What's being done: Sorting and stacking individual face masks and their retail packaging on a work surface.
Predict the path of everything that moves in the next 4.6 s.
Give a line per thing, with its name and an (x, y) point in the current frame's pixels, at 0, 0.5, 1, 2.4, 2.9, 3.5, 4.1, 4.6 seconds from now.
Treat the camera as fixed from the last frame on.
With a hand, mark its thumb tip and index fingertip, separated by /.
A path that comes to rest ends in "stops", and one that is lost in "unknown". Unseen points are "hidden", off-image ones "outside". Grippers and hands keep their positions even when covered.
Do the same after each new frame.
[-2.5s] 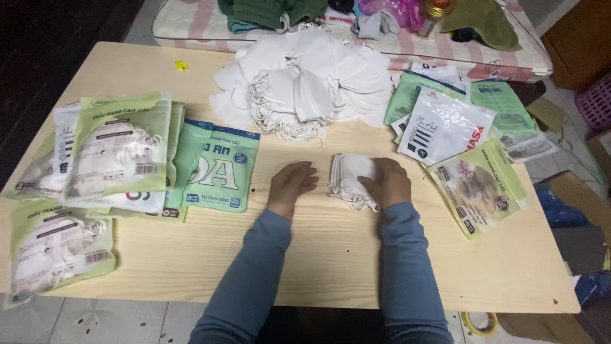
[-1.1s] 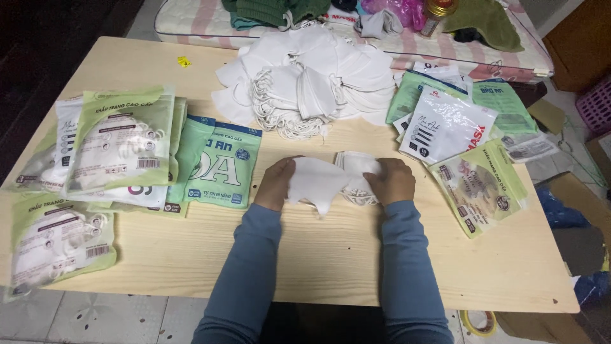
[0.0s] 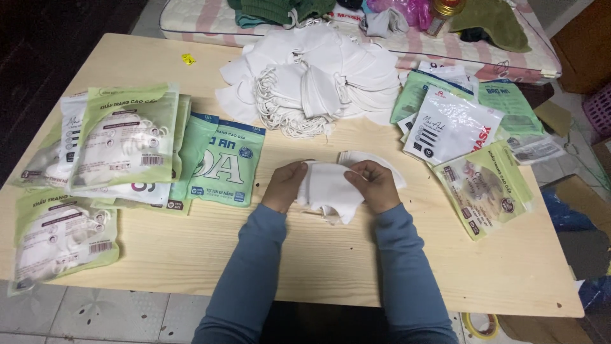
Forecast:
stack of white face masks: (323, 191) (325, 192) (327, 189) (309, 192) (318, 195) stops
white face mask: hidden hidden hidden (337, 185) (322, 191) (325, 191) (322, 190) hidden
white face mask: hidden hidden hidden hidden (376, 169) (366, 169) (371, 156) (327, 188)
right hand: (347, 175)/(350, 170) (342, 175)/(346, 170) (362, 161)/(360, 161) (349, 167)/(354, 159) (337, 174)/(341, 170) (371, 171)/(388, 152) (399, 150)/(406, 152) (343, 174)/(347, 169)

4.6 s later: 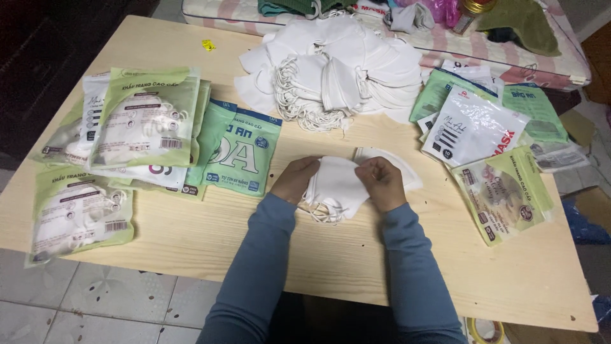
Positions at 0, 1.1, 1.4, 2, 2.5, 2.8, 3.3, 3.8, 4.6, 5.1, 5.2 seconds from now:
white face mask: (393, 166) (379, 167) (382, 162) (341, 182) (339, 183) (338, 184) (335, 181) hidden hidden hidden hidden
white face mask: hidden hidden hidden (381, 167) (381, 167) (377, 167) (385, 162) (334, 187) (334, 184) hidden hidden
white face mask: hidden hidden hidden hidden hidden hidden hidden (390, 168) (379, 166) (344, 181) (343, 182)
left hand: (319, 162)/(324, 156) (322, 164)/(327, 159) (319, 164)/(324, 159) (314, 160)/(318, 157) (317, 165)/(323, 157) (316, 167)/(318, 144) (315, 171)/(324, 159) (322, 164)/(320, 163) (313, 163)/(311, 161) (314, 156)/(318, 159) (324, 154)/(328, 158)
right hand: (358, 171)/(362, 166) (392, 171)/(404, 159) (402, 158)/(410, 158) (357, 170)/(366, 162) (390, 160)/(397, 157) (381, 173)/(402, 154) (413, 153)/(418, 155) (351, 176)/(357, 171) (392, 163)/(402, 160) (355, 173)/(363, 171) (353, 174)/(361, 172)

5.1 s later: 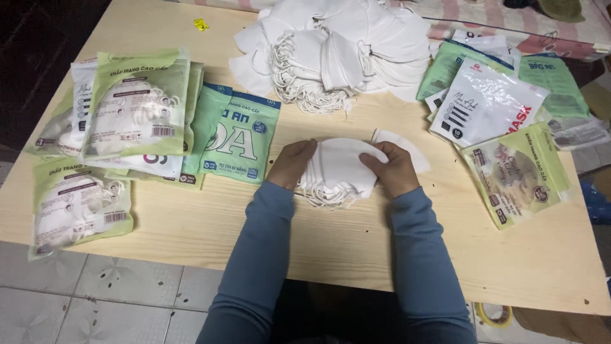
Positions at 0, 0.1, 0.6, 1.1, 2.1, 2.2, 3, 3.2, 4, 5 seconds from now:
white face mask: (403, 148) (403, 148) (403, 148) (398, 149) (340, 170) (339, 171) (341, 171) (340, 170) hidden hidden
white face mask: hidden hidden hidden hidden (398, 150) (398, 150) (387, 145) (400, 134) (327, 159) (333, 165)
small bunch of white face masks: (341, 62) (341, 62) (341, 62) (341, 62) (341, 62) (341, 62) (341, 62) (341, 62) (323, 55) (392, 139)
left hand: (314, 139)/(319, 143) (324, 137)/(329, 142) (315, 146)/(321, 143) (319, 154)/(329, 140) (327, 143)/(328, 148) (325, 146)/(328, 149) stops
right hand: (358, 157)/(366, 154) (355, 157)/(363, 155) (394, 154)/(415, 138) (395, 156)/(422, 137) (353, 163)/(353, 158) (352, 164)/(354, 159) (399, 153)/(400, 148) (407, 143)/(409, 138) (320, 103)/(342, 61) (417, 143)/(433, 130)

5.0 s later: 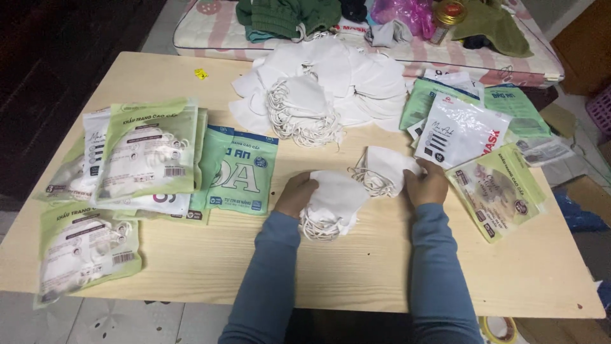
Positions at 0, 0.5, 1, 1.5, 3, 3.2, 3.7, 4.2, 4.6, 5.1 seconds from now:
stack of white face masks: (332, 203) (337, 205) (337, 206) (334, 205) (340, 187) (341, 198) (344, 184) (324, 208) stops
white face mask: (391, 167) (401, 160) (344, 192) hidden hidden hidden hidden hidden hidden hidden
left hand: (326, 181)/(323, 173) (320, 188)/(331, 170) (328, 173)/(326, 174) (323, 184)/(324, 174) (331, 182)/(328, 166) (336, 194)/(337, 176) (318, 162)/(308, 155) (302, 163)/(321, 177) (305, 162)/(332, 183) (312, 161)/(331, 173)
right hand: (406, 171)/(419, 159) (432, 161)/(438, 160) (368, 181)/(370, 168) (352, 208)/(344, 179) (382, 177)/(376, 166) (357, 190)/(381, 156) (352, 188)/(365, 176) (331, 214)/(334, 201) (342, 203)/(341, 190) (335, 212)/(335, 199)

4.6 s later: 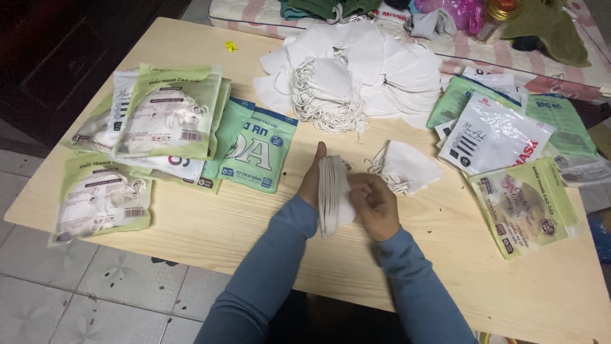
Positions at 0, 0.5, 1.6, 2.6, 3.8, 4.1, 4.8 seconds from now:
left hand: (320, 144)/(345, 169) (328, 144)/(346, 160) (324, 147)/(344, 161) (327, 143)/(345, 158) (326, 143)/(344, 159) (325, 143)/(342, 158) (329, 140)/(339, 156)
right hand: (353, 190)/(353, 176) (343, 198)/(346, 185) (355, 188)/(351, 173) (339, 197)/(348, 175) (347, 195)/(346, 175) (346, 194)/(348, 173) (339, 196)/(343, 180)

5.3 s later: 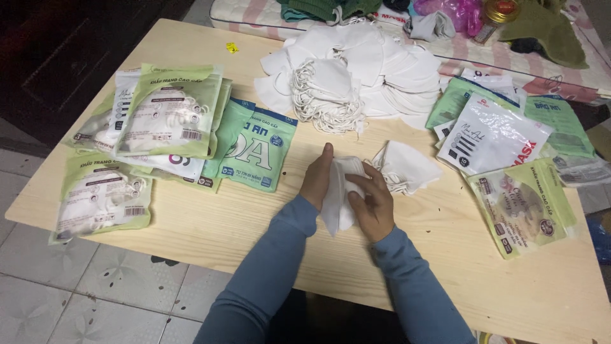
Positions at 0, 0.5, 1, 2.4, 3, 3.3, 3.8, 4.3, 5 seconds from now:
stack of white face masks: (342, 194) (343, 194) (350, 186) (362, 166) (398, 161) (421, 158) (446, 157) (452, 160) (455, 191)
light green mask pouch: (521, 207) (521, 207) (521, 207) (521, 207) (521, 207) (521, 207) (537, 204) (454, 225) (330, 225)
left hand: (332, 139)/(337, 154) (330, 139)/(333, 153) (333, 141)/(330, 147) (365, 185)/(346, 150) (342, 160)/(340, 151) (465, 204)/(462, 197) (508, 227)/(503, 211) (392, 214)/(397, 201) (388, 251)/(364, 215)
right hand: (352, 192)/(348, 177) (358, 186)/(361, 164) (363, 182)/(370, 161) (348, 189)/(364, 160) (400, 171)/(409, 161) (417, 173)/(438, 170) (446, 164)/(455, 163) (450, 169)/(460, 177) (453, 200)/(465, 197)

